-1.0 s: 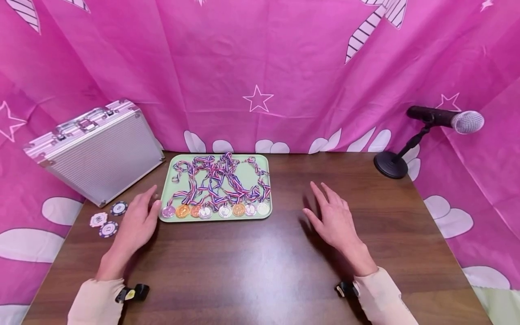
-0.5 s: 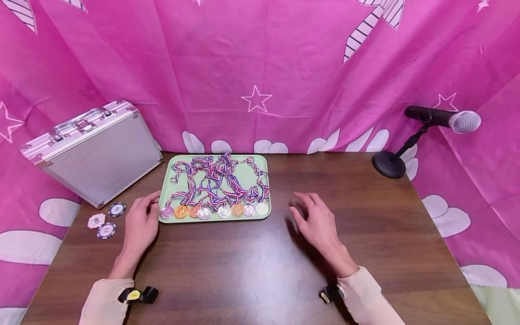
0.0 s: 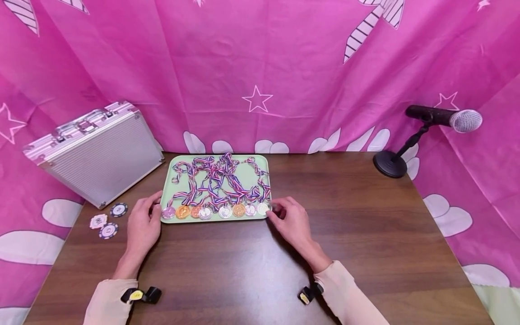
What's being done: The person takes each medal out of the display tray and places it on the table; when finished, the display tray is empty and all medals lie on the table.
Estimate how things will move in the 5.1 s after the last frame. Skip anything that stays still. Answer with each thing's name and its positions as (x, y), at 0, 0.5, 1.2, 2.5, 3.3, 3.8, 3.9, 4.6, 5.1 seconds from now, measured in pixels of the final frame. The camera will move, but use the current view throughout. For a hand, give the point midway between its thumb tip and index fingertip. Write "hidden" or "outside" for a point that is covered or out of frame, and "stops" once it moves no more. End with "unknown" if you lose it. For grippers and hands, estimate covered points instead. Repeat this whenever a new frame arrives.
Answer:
silver medal with striped ribbon: (263, 209) (263, 208) (265, 206) (301, 144) (288, 206) (287, 206) (287, 205) hidden hidden
right hand: (260, 206) (254, 205) (258, 201) (295, 143) (281, 200) (282, 201) (282, 201) (255, 208) (244, 208)

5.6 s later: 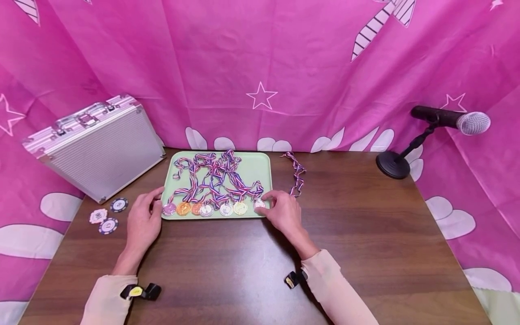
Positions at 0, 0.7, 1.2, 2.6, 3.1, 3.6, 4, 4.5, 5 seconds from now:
silver medal with striped ribbon: (259, 206) (264, 194) (268, 167) (309, 192) (302, 206) stops
right hand: (250, 203) (257, 188) (262, 160) (303, 187) (294, 200) (294, 202) (294, 201) (278, 200) (251, 204)

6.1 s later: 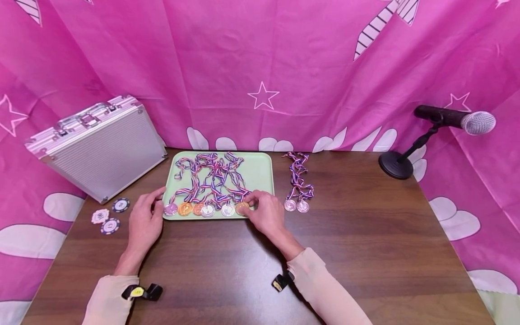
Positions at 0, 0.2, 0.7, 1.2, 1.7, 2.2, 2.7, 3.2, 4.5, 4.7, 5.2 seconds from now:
gold medal with striped ribbon: (242, 209) (247, 206) (262, 181) (305, 141) (326, 153) (320, 201) (315, 206) stops
right hand: (234, 205) (240, 200) (258, 175) (301, 135) (322, 148) (315, 195) (309, 202) (309, 203) (252, 210) (240, 211) (222, 208)

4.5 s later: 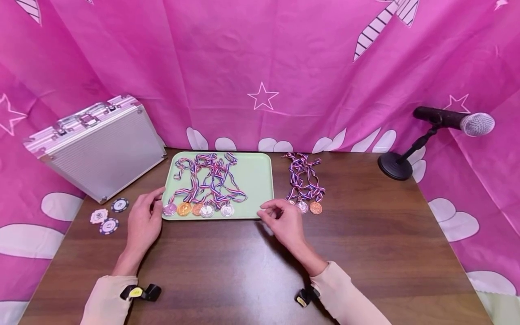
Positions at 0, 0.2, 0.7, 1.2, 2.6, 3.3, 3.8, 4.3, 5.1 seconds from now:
silver medal with striped ribbon: (227, 210) (227, 210) (227, 210) (228, 209) (268, 175) (339, 117) (337, 169) (331, 202) (328, 207)
right hand: (252, 210) (239, 212) (222, 208) (221, 208) (263, 169) (335, 114) (332, 166) (324, 197) (320, 204)

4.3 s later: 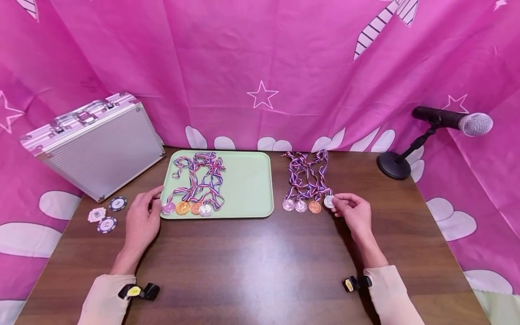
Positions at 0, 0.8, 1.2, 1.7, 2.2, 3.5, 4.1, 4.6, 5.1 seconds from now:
silver medal with striped ribbon: (206, 209) (206, 209) (206, 209) (206, 209) (206, 209) (206, 209) (211, 207) (228, 198) (245, 188)
right hand: (323, 197) (319, 204) (320, 202) (294, 206) (250, 214) (198, 207) (205, 203) (224, 193) (240, 183)

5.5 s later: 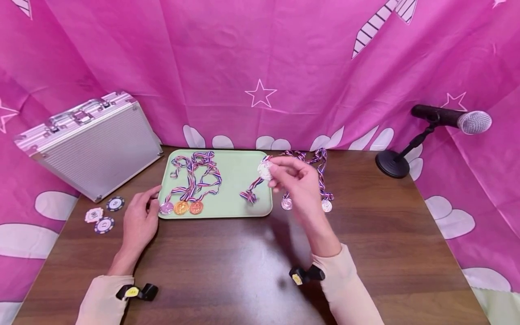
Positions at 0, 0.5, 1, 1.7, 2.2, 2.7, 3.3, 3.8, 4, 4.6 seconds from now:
silver medal with striped ribbon: (266, 171) (341, 118) (342, 172) (339, 205) stops
right hand: (261, 164) (334, 116) (335, 168) (332, 200) (334, 201) (319, 199) (260, 207) (216, 208) (209, 206) (192, 204)

